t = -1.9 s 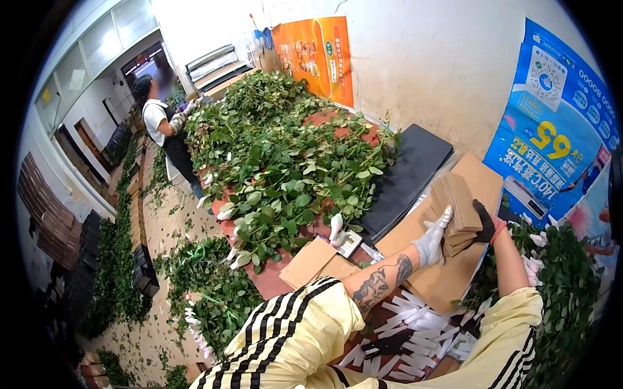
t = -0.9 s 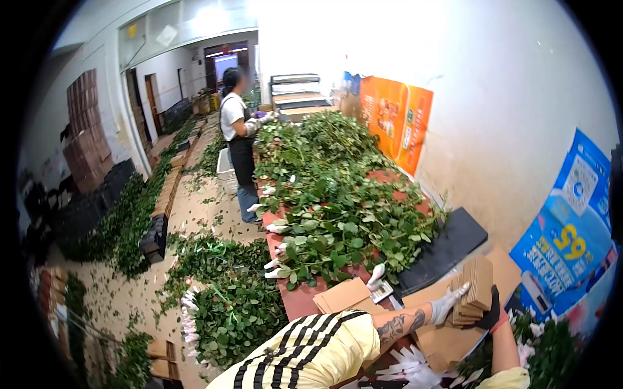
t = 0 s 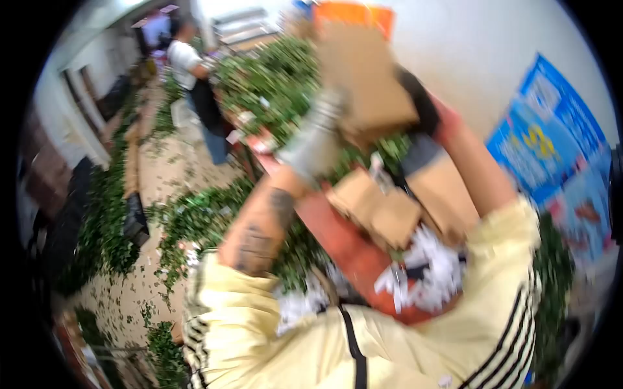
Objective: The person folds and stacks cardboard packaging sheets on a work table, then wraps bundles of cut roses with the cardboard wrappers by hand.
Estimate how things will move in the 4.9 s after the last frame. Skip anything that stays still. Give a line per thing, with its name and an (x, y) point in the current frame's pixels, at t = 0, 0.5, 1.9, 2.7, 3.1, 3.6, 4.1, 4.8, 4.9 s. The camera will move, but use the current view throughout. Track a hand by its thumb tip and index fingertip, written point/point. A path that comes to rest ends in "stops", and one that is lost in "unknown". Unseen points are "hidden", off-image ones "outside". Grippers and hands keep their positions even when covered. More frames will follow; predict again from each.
stack of small cardboard sheets: (365, 80) (309, 224) (334, 208) stops
curled corrugated cardboard wrapper: hidden (499, 292) (499, 292) (499, 292) (499, 292) (505, 345) (492, 323) (497, 300) (504, 304)
left hand: (331, 99)/(357, 102) (287, 231)/(313, 228) (333, 229)/(319, 218) (327, 295)/(324, 287) (355, 305)/(360, 299) (480, 341)/(478, 320) (456, 341)/(454, 334) (467, 337)/(462, 334) (467, 337)/(462, 333)
right hand: (396, 77)/(369, 88) (319, 214)/(304, 222) (430, 208)/(439, 184) (475, 302)/(483, 258) (492, 369)/(503, 348) (505, 363)/(514, 349) (482, 344)/(483, 336) (463, 325)/(463, 315) (463, 324)/(464, 313)

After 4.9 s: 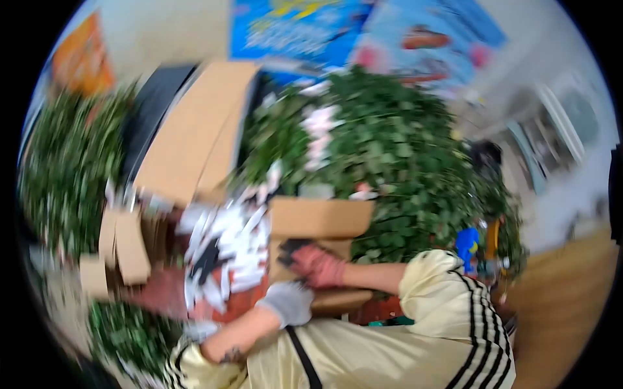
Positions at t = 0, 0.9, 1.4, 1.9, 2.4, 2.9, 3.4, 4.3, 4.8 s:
bunch of pink roses: hidden hidden hidden hidden hidden hidden (355, 157) (460, 104) (503, 145)
right hand: (307, 279)/(297, 265) (363, 128)/(359, 119) (391, 64)/(391, 55) (350, 161)/(349, 139) (369, 128)/(370, 117) (365, 134)/(367, 121) (352, 165)/(347, 147) (469, 93)/(471, 90) (539, 142)/(546, 138)

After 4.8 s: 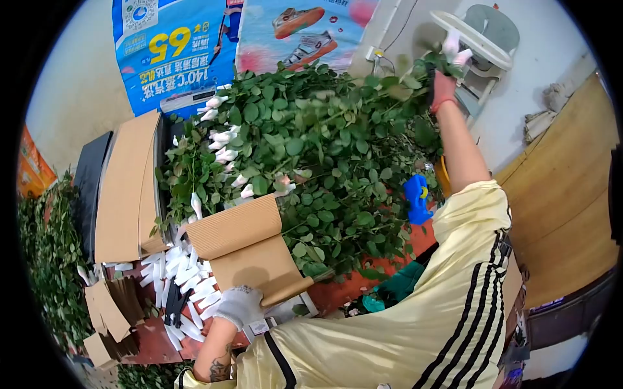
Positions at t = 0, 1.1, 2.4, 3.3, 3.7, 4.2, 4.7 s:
curled corrugated cardboard wrapper: (248, 255) (214, 239) (214, 239) (266, 270) (251, 269) (243, 254) (253, 259)
bunch of pink roses: (404, 83) (455, 92) (449, 151) (367, 175) (290, 256) (281, 258) (278, 273)
left hand: (263, 307)/(257, 302) (290, 152)/(280, 129) (249, 104)/(260, 88) (257, 315)/(253, 295) (253, 321)/(249, 321) (246, 316)/(244, 309) (254, 324)/(249, 314)
right hand: (441, 63)/(449, 56) (483, 87)/(486, 81) (490, 142)/(496, 132) (386, 156)/(365, 132) (279, 255)/(256, 241) (270, 276)/(254, 263) (264, 284)/(256, 275)

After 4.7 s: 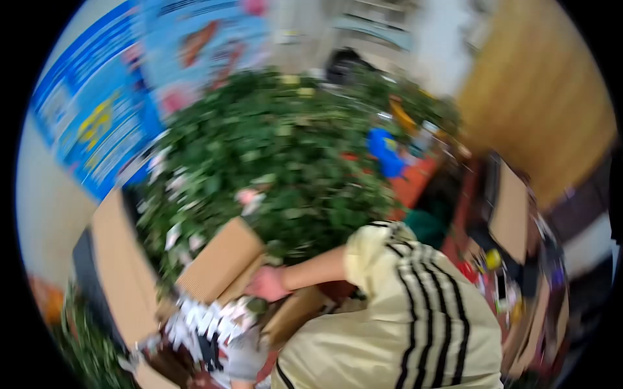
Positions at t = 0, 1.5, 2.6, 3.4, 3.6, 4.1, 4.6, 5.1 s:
bunch of pink roses: (277, 282) (268, 275) (276, 280) (275, 260) (293, 188) (228, 22) (227, 153) (212, 163)
left hand: (271, 339)/(264, 331) (247, 329)/(244, 322) (240, 336)/(237, 332) (227, 320)/(224, 312) (232, 320)/(229, 310) (244, 325)/(241, 315) (174, 380)/(158, 380) (158, 382)/outside
right hand: (269, 298)/(259, 292) (262, 291)/(259, 288) (261, 303)/(263, 300) (257, 276)/(244, 268) (294, 153)/(282, 142) (222, 17)/outside (225, 143)/(208, 126) (257, 179)/(239, 153)

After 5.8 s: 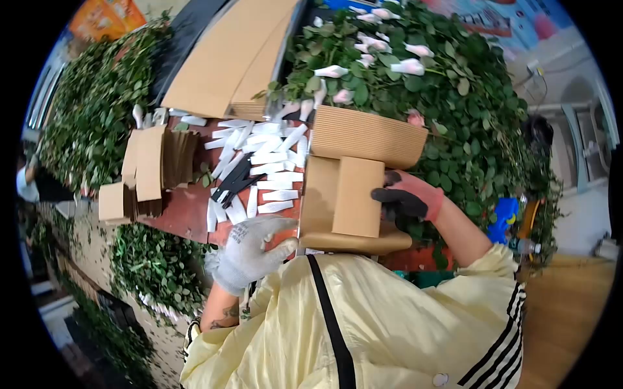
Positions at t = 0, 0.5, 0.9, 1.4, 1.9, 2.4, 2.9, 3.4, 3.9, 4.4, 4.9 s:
bunch of pink roses: (448, 76) (448, 76) (448, 76) (460, 76) (484, 67) hidden (417, 196) (392, 201) (389, 198) (388, 206) (385, 200)
small rectangular cardboard sheet: (358, 196) (334, 189) (336, 187) (333, 180) stops
white foam net sleeve: hidden hidden hidden hidden hidden hidden (346, 204) (320, 205) (327, 202) (327, 213) hidden
white foam net sleeve: hidden hidden hidden hidden hidden hidden (353, 172) (331, 179) (338, 165) (336, 173) (336, 173)
white foam net sleeve: hidden hidden hidden hidden hidden hidden (362, 182) (340, 193) (348, 179) (347, 191) (347, 191)
left hand: (303, 248)/(300, 225) (342, 249)/(338, 223) (341, 243)/(333, 230) (341, 242)/(333, 229) (342, 241)/(335, 230) (344, 246)/(336, 231) (329, 246)/(327, 229) (331, 248)/(330, 226) (318, 208)/(320, 194) (313, 211)/(312, 206) (322, 203)/(320, 200)
right hand: (373, 187)/(368, 193) (357, 188)/(361, 188) (353, 192)/(361, 194) (438, 66)/(440, 49) (471, 59)/(475, 45) unknown

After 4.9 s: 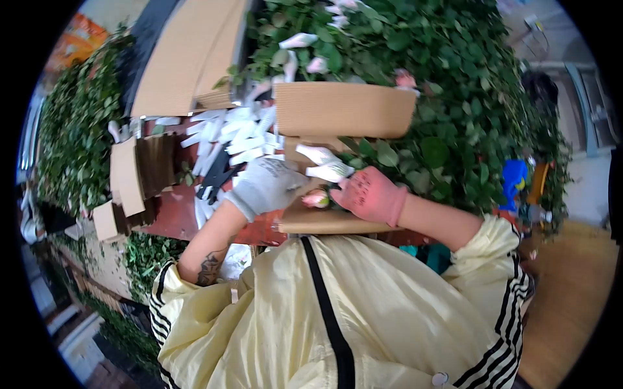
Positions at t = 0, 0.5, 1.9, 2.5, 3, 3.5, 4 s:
bunch of pink roses: (375, 177) (375, 193) (379, 185) (380, 188) (375, 186) stops
white foam net sleeve: (316, 154) (316, 154) (306, 179) (311, 186) (303, 186) hidden hidden
white foam net sleeve: (329, 172) (329, 172) (326, 193) (327, 198) (326, 197) (327, 195) (316, 170)
left hand: (302, 189)/(300, 186) (308, 221)/(300, 212) (320, 238)/(315, 210) (297, 193)/(298, 185) (283, 192)/(286, 185) (298, 188)/(314, 177) (298, 195)/(315, 184)
right hand: (344, 198)/(342, 192) (347, 204)/(343, 197) (348, 197)/(337, 169) (346, 185)/(336, 178) (346, 183)/(336, 178) (352, 186)/(345, 180) (350, 170)/(347, 163)

